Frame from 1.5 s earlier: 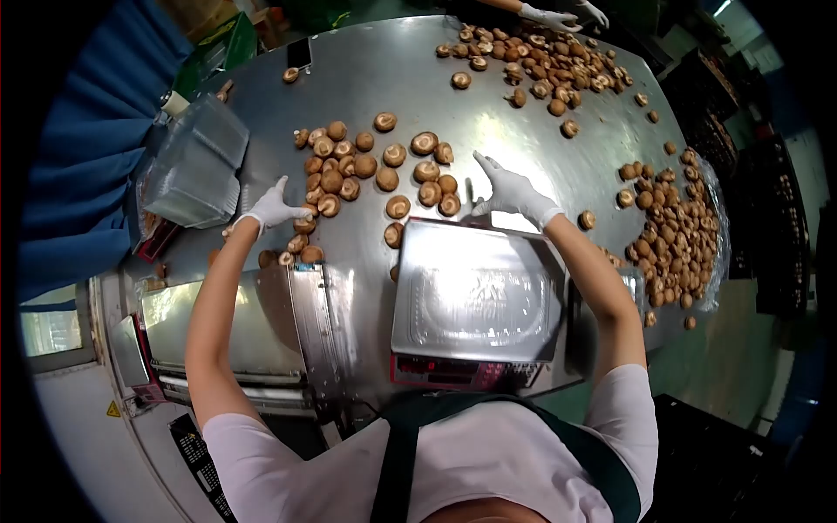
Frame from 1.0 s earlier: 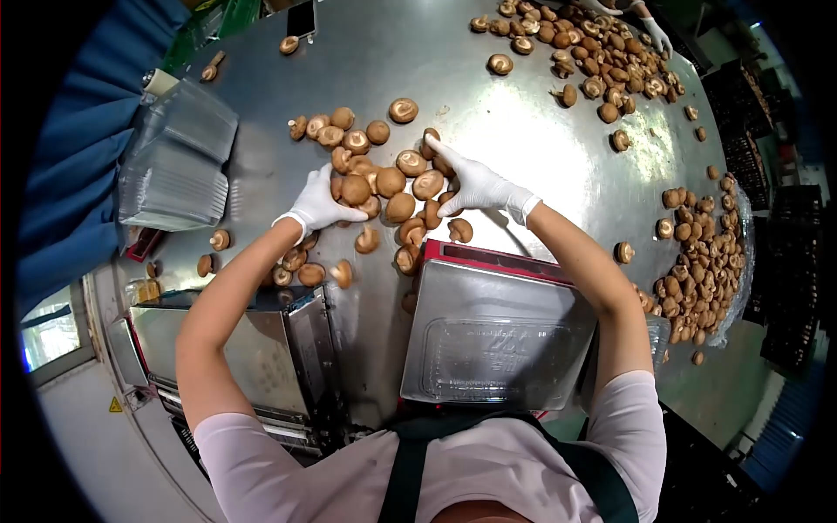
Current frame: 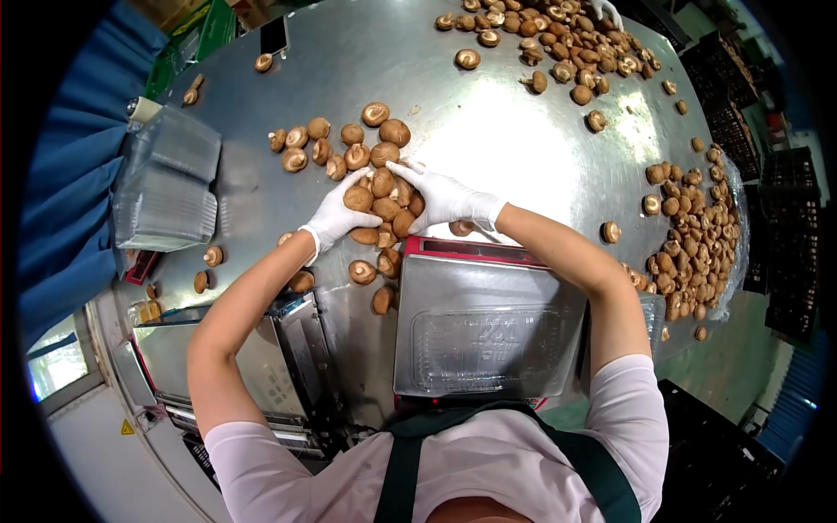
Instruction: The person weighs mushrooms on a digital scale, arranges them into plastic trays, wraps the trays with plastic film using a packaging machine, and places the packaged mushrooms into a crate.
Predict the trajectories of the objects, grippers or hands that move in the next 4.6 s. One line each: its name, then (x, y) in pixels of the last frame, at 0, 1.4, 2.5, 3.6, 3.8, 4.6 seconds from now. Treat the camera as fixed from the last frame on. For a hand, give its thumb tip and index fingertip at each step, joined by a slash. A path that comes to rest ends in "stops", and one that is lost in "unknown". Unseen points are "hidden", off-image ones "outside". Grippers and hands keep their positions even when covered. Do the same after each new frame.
bunch of brown mushrooms: (385, 199) (503, 350) (491, 327) stops
small handful of brown mushrooms: hidden (414, 312) (387, 236) (481, 345) (488, 347) (471, 399)
left hand: (381, 221)/(373, 171) (473, 387)/(478, 327) (390, 253)/(396, 224) (475, 367)/(482, 334) (461, 362)/(466, 328) (460, 388)/(472, 364)
right hand: (416, 232)/(390, 163) (526, 389)/(553, 333) (562, 381)/(587, 345) (564, 400)/(582, 373) (560, 399)/(578, 370) (547, 418)/(567, 382)

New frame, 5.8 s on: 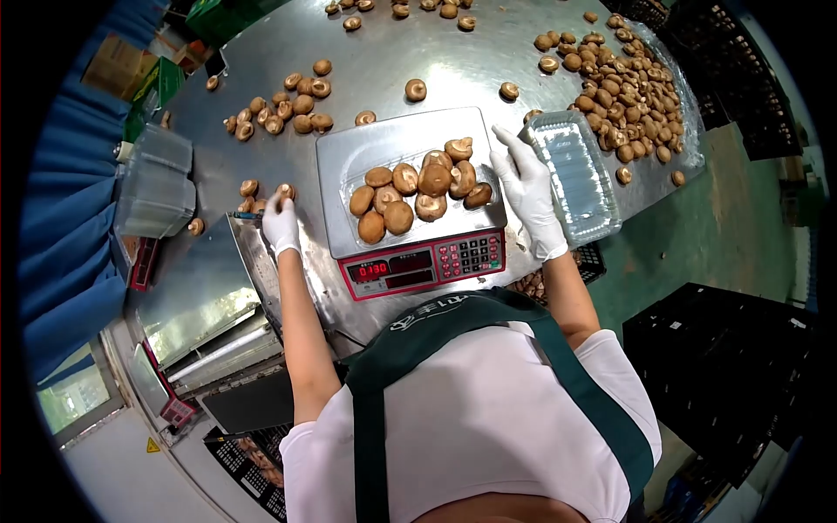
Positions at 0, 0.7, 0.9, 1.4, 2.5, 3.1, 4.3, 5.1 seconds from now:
clear plastic tray: (417, 191) (417, 191) (417, 191) (417, 191) (416, 192) (354, 219) (179, 329) (179, 329)
bunch of brown mushrooms: (417, 191) (417, 191) (417, 191) (417, 191) (415, 191) (349, 219) (181, 325) (181, 325)
clear plastic wrapping film: hidden hidden hidden hidden hidden hidden (207, 370) (126, 322)
left hand: (287, 198)/(280, 192) (330, 214)/(322, 202) (342, 218)/(333, 202) (439, 194)/(438, 162) (338, 216)/(325, 202) (284, 250)/(276, 235) (188, 386)/(192, 380) (110, 340)/(107, 332)
right hand: (490, 158)/(497, 131) (503, 160)/(505, 146) (494, 166)/(495, 151) (502, 172)/(501, 158) (491, 168)/(498, 163) (425, 200)/(433, 203) (243, 356)/(227, 350) (146, 295)/(134, 279)

